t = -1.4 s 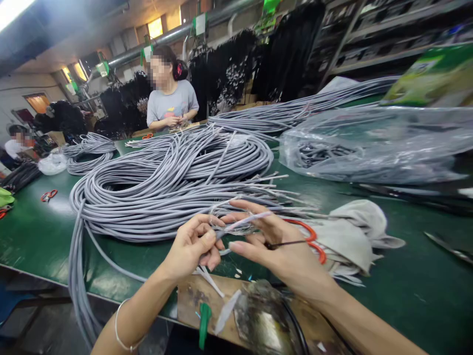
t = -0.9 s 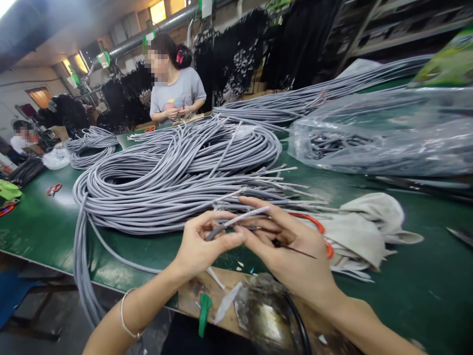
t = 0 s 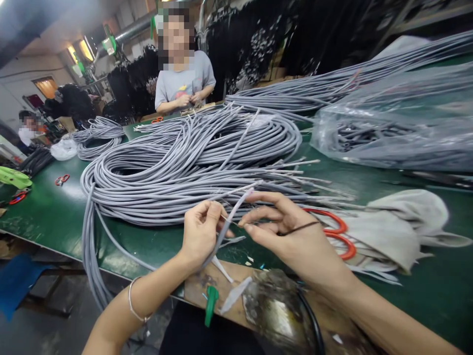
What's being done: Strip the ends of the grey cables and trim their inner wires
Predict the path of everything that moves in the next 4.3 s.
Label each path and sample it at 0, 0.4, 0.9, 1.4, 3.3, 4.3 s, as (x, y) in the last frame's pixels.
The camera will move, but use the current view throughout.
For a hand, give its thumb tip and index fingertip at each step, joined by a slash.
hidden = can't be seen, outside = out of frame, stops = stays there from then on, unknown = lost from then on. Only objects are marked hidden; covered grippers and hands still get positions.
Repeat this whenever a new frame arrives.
grey cable: (222, 233) (220, 231) (233, 230) (236, 218) (244, 220) (235, 210)
thin black stick tool: (299, 228) (294, 217) (346, 224) (446, 238) hidden (313, 236)
left hand: (226, 199)/(225, 218) (210, 193)/(208, 205) (182, 188)/(187, 194) (232, 222)/(235, 220) (238, 223)/(211, 227) (240, 210)/(239, 208)
right hand: (241, 225)/(242, 202) (248, 222)/(241, 210) (253, 201)/(256, 214) (331, 183)/(326, 202) unknown

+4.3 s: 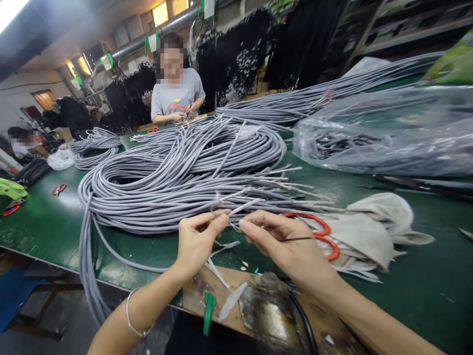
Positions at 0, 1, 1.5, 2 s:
grey cable: (228, 216) (219, 212) (230, 223) (240, 235)
thin black stick tool: (297, 239) (328, 228) hidden hidden
left hand: (232, 216)/(232, 214) (228, 217)/(221, 212) (236, 225)/(230, 215) (236, 233)/(236, 250)
right hand: (234, 223)/(239, 235) (266, 222)/(266, 236) (234, 226)/(226, 229) (252, 217)/(244, 225)

